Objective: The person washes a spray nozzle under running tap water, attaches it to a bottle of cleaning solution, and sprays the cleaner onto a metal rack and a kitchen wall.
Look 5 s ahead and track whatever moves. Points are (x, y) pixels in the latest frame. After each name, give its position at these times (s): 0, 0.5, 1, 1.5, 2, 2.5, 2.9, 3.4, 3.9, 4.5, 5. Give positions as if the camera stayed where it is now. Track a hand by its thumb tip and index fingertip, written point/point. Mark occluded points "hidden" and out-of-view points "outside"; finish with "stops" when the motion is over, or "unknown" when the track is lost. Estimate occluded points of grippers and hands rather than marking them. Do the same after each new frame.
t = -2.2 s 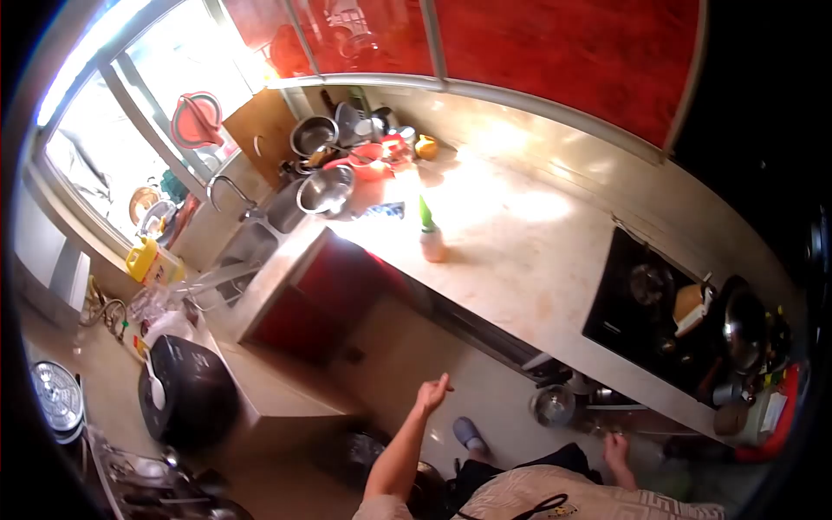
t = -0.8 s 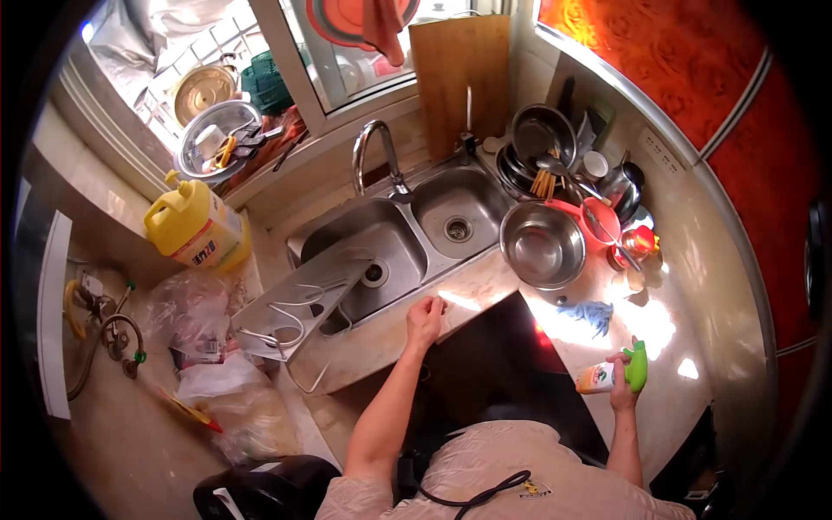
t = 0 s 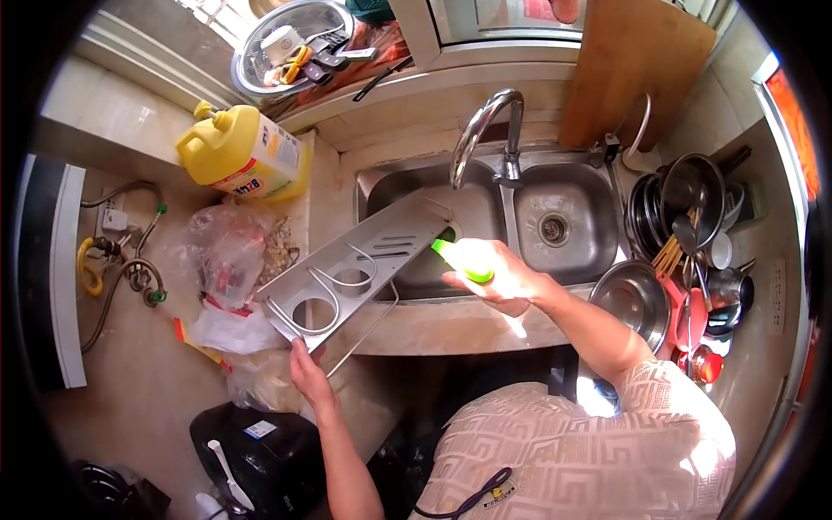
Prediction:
spray bottle with green nozzle: (478, 273) (494, 278) (462, 271) (443, 280) (455, 262) (473, 271) (475, 279) (453, 242) (446, 251) (452, 230) (495, 254)
metal utensil rack: (358, 264) (366, 279) (360, 289) (357, 297) (392, 285) (380, 283) (380, 283) (378, 291) (379, 289) stops
left hand: (289, 342)/(300, 338) (312, 345)/(326, 335) (316, 348)/(324, 335) (296, 374)/(319, 364) (335, 369)/(370, 366) (433, 274)/(431, 261) (434, 266)/(438, 282) (331, 363)/(323, 360) (344, 358)/(351, 350) (341, 359)/(345, 353) (338, 362)/(343, 356)
right hand: (452, 280)/(458, 262) (439, 270)/(443, 263) (412, 270)/(416, 265) (406, 268)/(407, 262) (429, 270)/(433, 254) (456, 286)/(451, 274) (456, 294)/(452, 285) (441, 249)/(439, 237) (435, 258)/(432, 250) (436, 243)/(441, 230) (449, 250)/(451, 237)

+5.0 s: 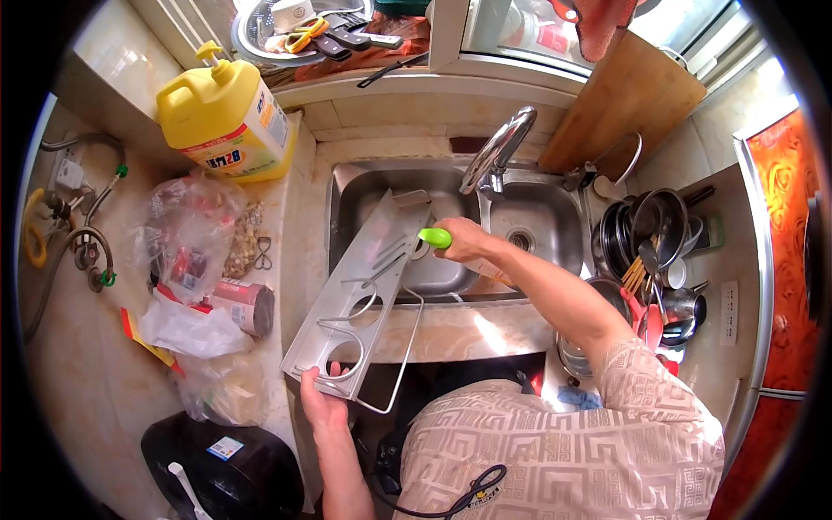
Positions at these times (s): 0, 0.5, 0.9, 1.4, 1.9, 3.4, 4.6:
spray bottle with green nozzle: (476, 261) (428, 267) (414, 268) (401, 259) (406, 248) (458, 262) (421, 268)
left hand: (313, 368)/(314, 361) (303, 360)/(307, 354) (304, 358)/(305, 351) (302, 359)/(306, 353) (300, 360)/(308, 353) (297, 358)/(304, 351) (291, 360)/(302, 347)
right hand: (434, 253)/(435, 241) (424, 281)/(421, 266) (413, 286)/(406, 269) (396, 268)/(390, 257) (407, 252)/(402, 240) (422, 256)/(425, 243) (411, 281)/(407, 263)

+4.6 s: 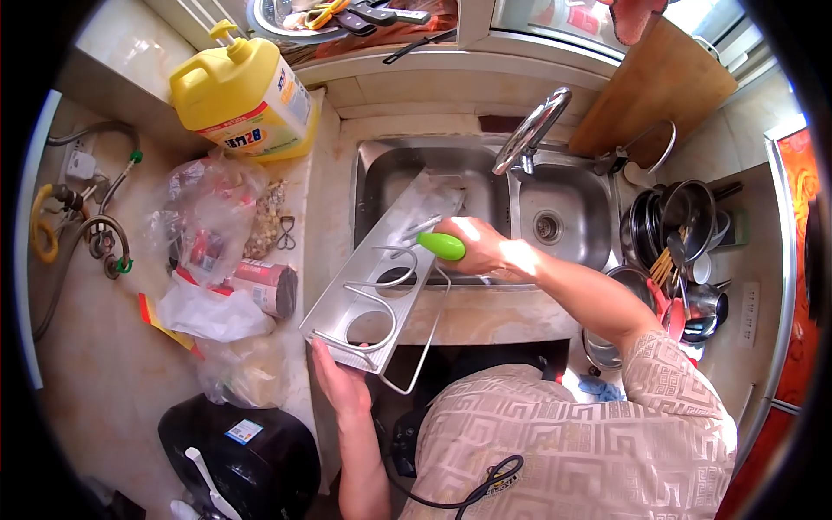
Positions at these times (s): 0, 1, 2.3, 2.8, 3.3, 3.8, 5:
spray bottle with green nozzle: (450, 248) (415, 252) (402, 247) (398, 246) (390, 250) (399, 274) (451, 230)
metal utensil rack: (383, 265) (375, 268) (371, 288) (371, 285) (377, 291) (351, 253) (389, 245)
left hand: (314, 341)/(325, 327) (333, 304)/(350, 323) (309, 282)/(327, 242) (305, 287)/(323, 249) (310, 265)/(336, 232) (305, 250)/(337, 217) (312, 252)/(335, 225)
right hand: (439, 260)/(436, 242) (419, 261)/(412, 249) (404, 275)/(385, 261) (398, 276)/(375, 261) (400, 271)/(371, 258) (417, 267)/(398, 254) (455, 241)/(452, 229)

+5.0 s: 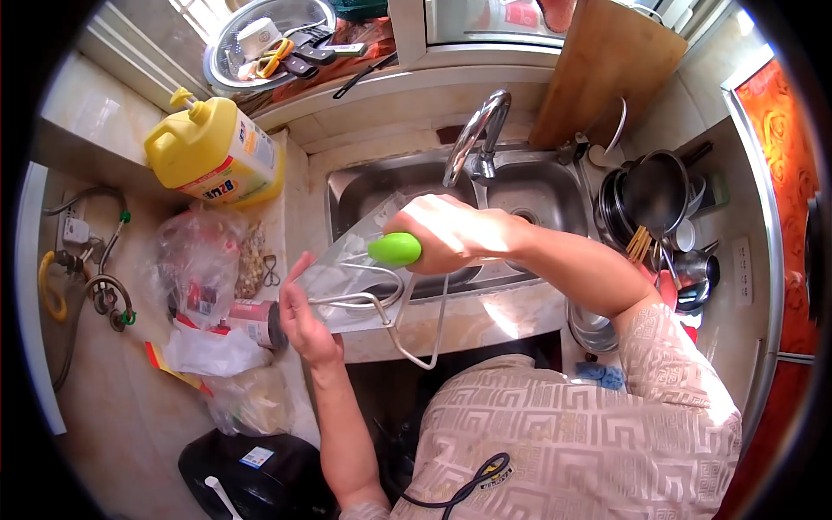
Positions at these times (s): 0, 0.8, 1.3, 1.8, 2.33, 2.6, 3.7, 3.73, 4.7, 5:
spray bottle with green nozzle: (404, 248) (465, 238) (472, 193) (483, 195) (474, 216) (507, 253) (464, 303) (464, 303) (461, 275) (457, 262)
metal utensil rack: (354, 270) (369, 233) (394, 212) (395, 211) (394, 212) (382, 227) (380, 253) stops
left hand: (287, 286)/(305, 260) (295, 224)/(313, 206) (416, 229)/(390, 171) (406, 222)/(395, 168) (385, 220)/(372, 177) (326, 253)/(306, 244) (282, 301)/(287, 304) stops
right hand: (408, 258)/(405, 247) (459, 253)/(458, 231) (457, 221)/(449, 192) (469, 217)/(459, 193) (461, 233)/(458, 210) (468, 226)/(467, 208) (420, 278)/(421, 266) (420, 278)/(422, 267) (421, 245)/(428, 240) (419, 235)/(425, 227)

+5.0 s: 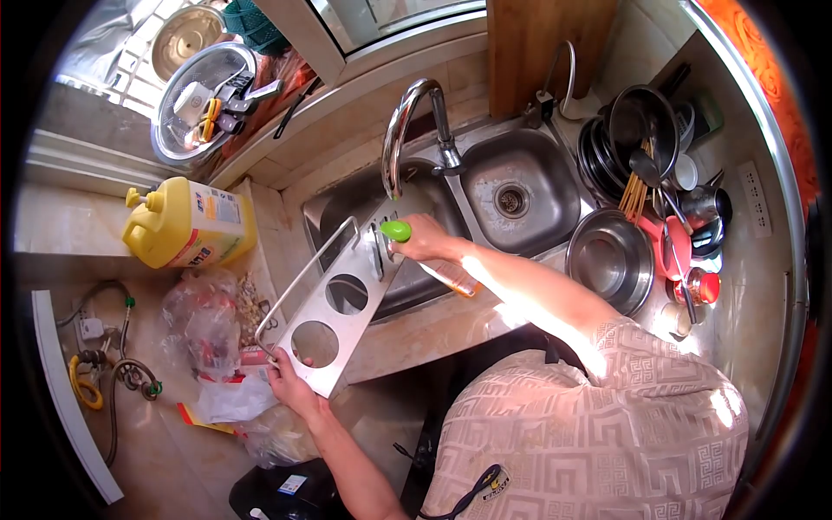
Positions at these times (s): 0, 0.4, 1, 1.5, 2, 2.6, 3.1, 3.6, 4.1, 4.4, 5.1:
spray bottle with green nozzle: (437, 265) (419, 280) (416, 305) (391, 327) (390, 319) (429, 316) (426, 344) (471, 303) (475, 290) (482, 284) (461, 290)
metal utensil rack: (354, 273) (353, 276) (352, 272) (356, 278) (357, 276) (357, 273) (361, 270) (360, 267) (358, 270) (362, 276) (367, 287)
left hand: (274, 350)/(281, 349) (275, 350)/(283, 349) (284, 357)/(286, 354) (287, 363)/(288, 355) (276, 369)/(285, 353) (271, 363)/(280, 353) (271, 361)/(281, 350) (264, 354)/(271, 343) (259, 354)/(266, 344) (271, 356)/(281, 347) (296, 369)/(306, 362)
right hand: (390, 248)/(395, 238) (389, 277)/(388, 267) (361, 329)/(350, 309) (344, 366)/(330, 347) (343, 357)/(331, 342) (379, 346)/(365, 325) (380, 381)/(366, 364) (424, 324)/(416, 305) (429, 305)/(422, 286) (437, 293)/(429, 280) (418, 313)/(407, 299)

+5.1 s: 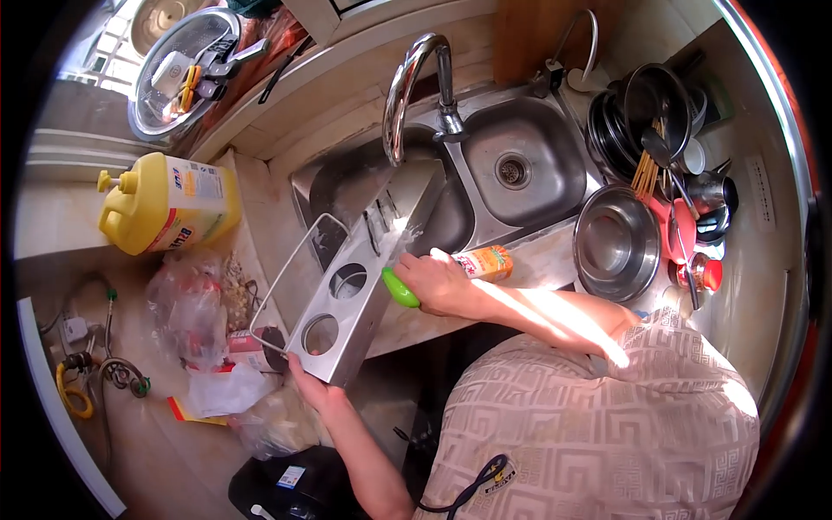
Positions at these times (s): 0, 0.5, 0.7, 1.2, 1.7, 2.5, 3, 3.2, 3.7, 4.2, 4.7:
spray bottle with green nozzle: (465, 266) (462, 264) (468, 251) (474, 244) (479, 222) (434, 240) (453, 261) (455, 268) (447, 261) (440, 241) (460, 231)
right hand: (418, 292)/(407, 276) (416, 291)/(403, 273) (423, 265)/(409, 246) (430, 263)/(421, 251) (431, 234)/(423, 220) (404, 238)/(405, 230) (399, 257)/(400, 253) (400, 263)/(401, 258) (400, 248)/(401, 239) (389, 227)/(392, 220) (412, 209)/(417, 207)

